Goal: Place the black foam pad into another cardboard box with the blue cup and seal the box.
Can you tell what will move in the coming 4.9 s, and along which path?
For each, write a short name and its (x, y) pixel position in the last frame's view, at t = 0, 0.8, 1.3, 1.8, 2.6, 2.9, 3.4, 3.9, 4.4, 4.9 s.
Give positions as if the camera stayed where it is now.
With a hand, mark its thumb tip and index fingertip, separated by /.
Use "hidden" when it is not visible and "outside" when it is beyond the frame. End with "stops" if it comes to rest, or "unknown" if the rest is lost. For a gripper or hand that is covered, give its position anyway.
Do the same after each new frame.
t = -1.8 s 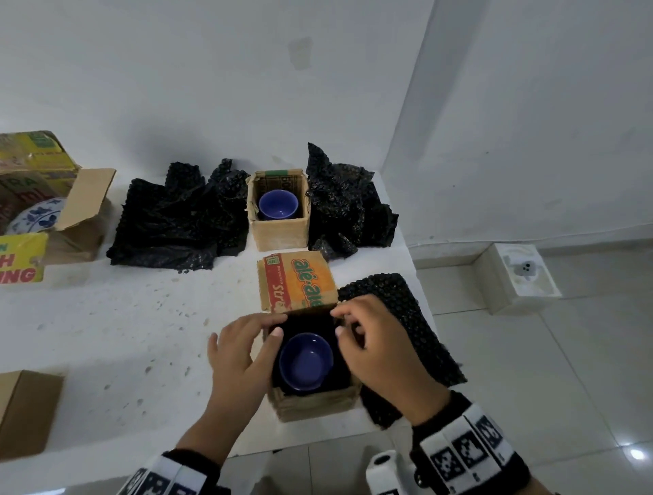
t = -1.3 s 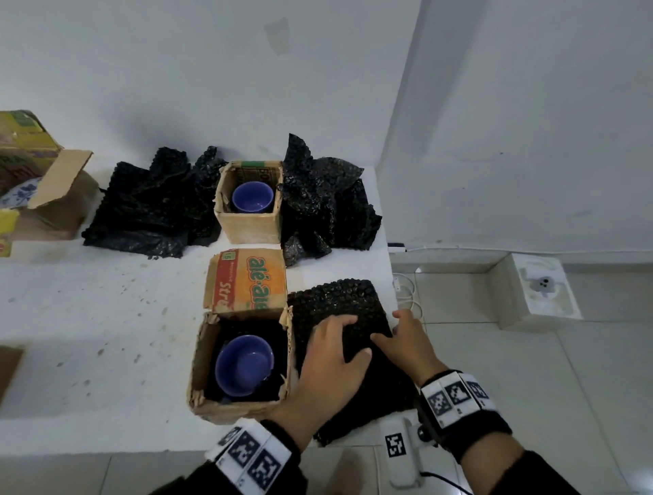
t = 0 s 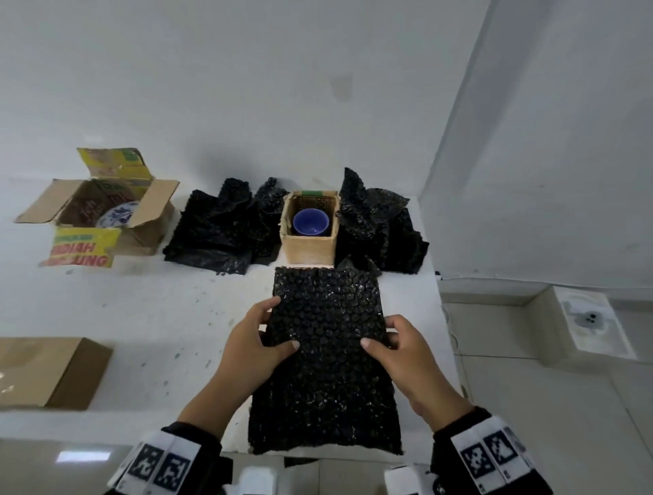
flat black foam pad: (326, 359) (313, 367) (312, 361) (313, 361) (307, 363) (307, 365) (304, 361) stops
left hand: (297, 341)/(282, 296) (270, 344)/(261, 309) (264, 337)/(278, 317) stops
right hand: (362, 337)/(370, 324) (273, 387)/(279, 337) (284, 382)/(286, 348) (293, 390)/(286, 347) (308, 371)/(286, 341) (309, 376)/(288, 338) (288, 373)/(315, 329) (288, 370)/(309, 334) (278, 380)/(284, 341) (275, 390)/(297, 344)

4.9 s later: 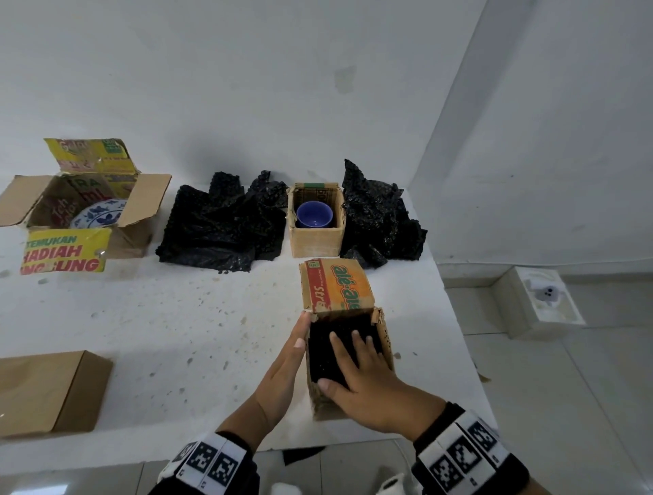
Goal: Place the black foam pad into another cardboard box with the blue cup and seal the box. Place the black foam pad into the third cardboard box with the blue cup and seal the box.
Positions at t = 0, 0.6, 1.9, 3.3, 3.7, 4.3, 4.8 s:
left hand: (302, 333)/(309, 309) (297, 314)/(305, 299) (342, 389)/(336, 356) (339, 392)/(314, 324) (342, 397)/(317, 321) (340, 271)/(342, 245) (373, 225)/(389, 197)
right hand: (319, 380)/(330, 333) (358, 312)/(354, 298) (384, 357)/(372, 338) (339, 401)/(348, 339) (341, 419)/(344, 342) (351, 302)/(344, 293) (378, 231)/(398, 223)

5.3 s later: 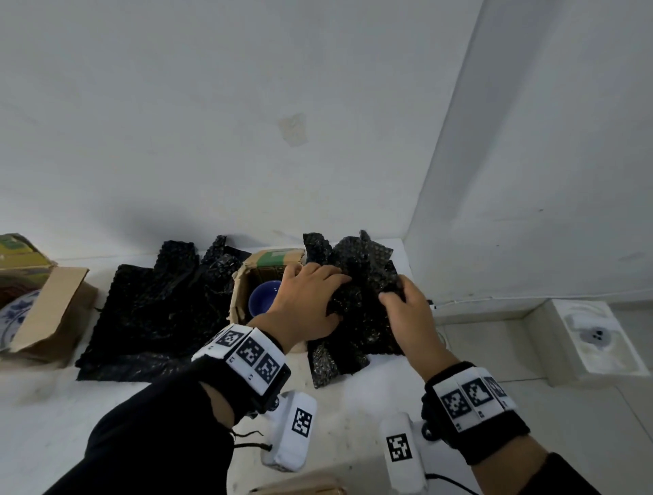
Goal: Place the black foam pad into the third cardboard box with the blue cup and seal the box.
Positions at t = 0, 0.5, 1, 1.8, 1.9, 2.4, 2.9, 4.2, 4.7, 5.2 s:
crumpled black foam piece: (352, 291) (332, 241) (268, 261) (271, 278) (270, 280) (276, 265) (271, 258) (268, 285) stops
left hand: (343, 312)/(353, 269) (318, 273)/(310, 187) (243, 247)/(254, 234) (245, 303)/(240, 266) (242, 301)/(242, 263) (250, 291)/(258, 243) (232, 273)/(235, 260) (220, 281)/(237, 266) (220, 280)/(236, 266) (224, 280)/(244, 268)
right hand: (384, 293)/(378, 290) (354, 224)/(347, 222) (270, 223)/(249, 195) (257, 321)/(255, 267) (268, 315)/(259, 270) (271, 274)/(265, 243) (287, 264)/(283, 250) (278, 284)/(271, 273) (267, 298)/(275, 279) (271, 296)/(272, 280)

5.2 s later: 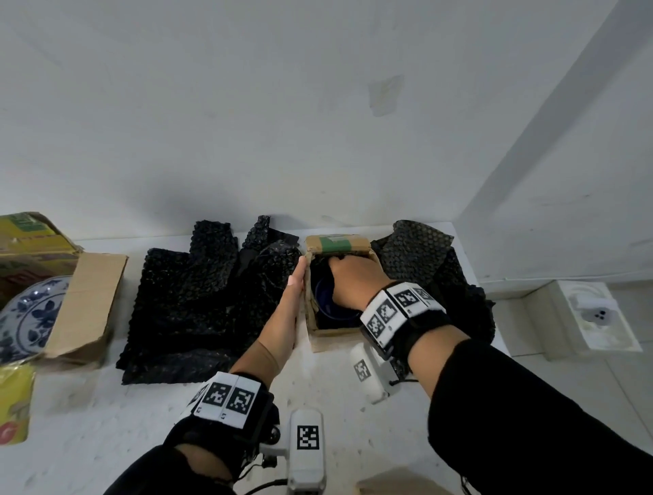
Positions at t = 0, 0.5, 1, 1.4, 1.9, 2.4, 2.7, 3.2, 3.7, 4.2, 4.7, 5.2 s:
thin grey-black foam piece: (413, 253) (413, 253) (413, 253) (413, 253) (505, 258) (485, 237) (500, 219) (449, 287) (379, 337) (377, 336) (372, 345) (360, 321)
left hand: (301, 273)/(314, 258) (301, 276)/(309, 256) (301, 274)/(307, 254) (312, 277)/(312, 254) (358, 264)/(341, 237) (409, 276)/(392, 250) (399, 250)/(404, 240) (320, 249)/(353, 245) (312, 305)/(340, 303) (359, 315)/(356, 290) (328, 294)/(346, 282) (323, 290)/(317, 258)
right hand: (337, 287)/(334, 269) (316, 305)/(321, 271) (316, 291)/(319, 277) (324, 288)/(336, 273) (403, 252)/(387, 243) (405, 275)/(388, 239) (413, 252)/(403, 231) (410, 235)/(393, 227) (390, 293)/(371, 285) (393, 273)/(388, 291) (362, 304)/(371, 299) (365, 322)/(354, 289)

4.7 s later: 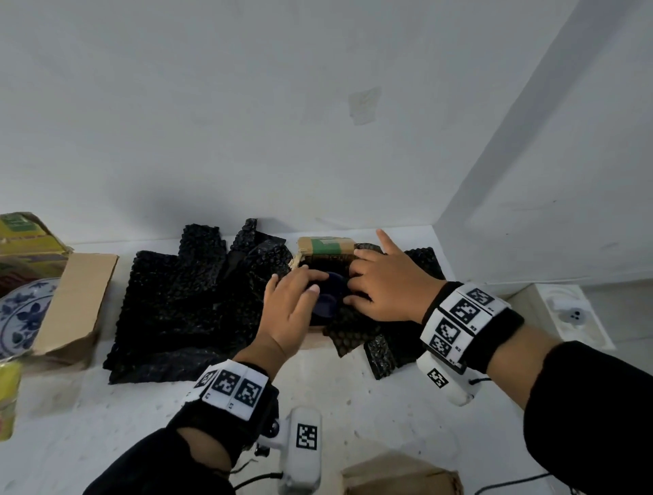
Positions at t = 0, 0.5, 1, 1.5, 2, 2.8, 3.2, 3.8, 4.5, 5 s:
thin grey-black foam piece: (350, 322) (348, 307) (341, 317) hidden hidden hidden hidden hidden hidden hidden
left hand: (312, 287)/(330, 277) (308, 284)/(303, 256) (298, 260)/(309, 263) (291, 273)/(298, 255) (297, 275)/(304, 255) (298, 279)/(304, 257) (301, 279)/(302, 258) (301, 280)/(303, 257) (336, 281)/(321, 255) (441, 307)/(443, 281)
right hand: (346, 298)/(354, 295) (349, 317)/(339, 287) (337, 296)/(337, 284) (323, 298)/(346, 281) (316, 307)/(342, 264) (350, 295)/(333, 269) (334, 310)/(317, 270) (314, 296)/(333, 269) (364, 281)/(361, 257) (438, 312)/(460, 287)

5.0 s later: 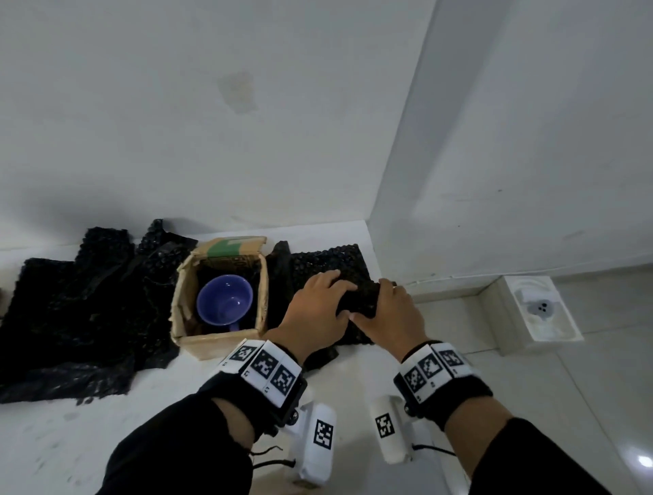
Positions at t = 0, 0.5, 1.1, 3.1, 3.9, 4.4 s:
small crumpled black foam piece: (360, 298) (357, 278) (230, 277) (217, 302) (217, 316) hidden
left hand: (346, 308)/(353, 280) (334, 294)/(342, 230) (182, 266)/(193, 261) (185, 282)/(208, 273) (163, 288)/(196, 264) (201, 288)/(207, 261)
right hand: (351, 313)/(380, 285) (370, 285)/(368, 279) (279, 271)/(244, 257) (200, 319)/(201, 275) (196, 323)/(225, 264) (240, 300)/(239, 274)

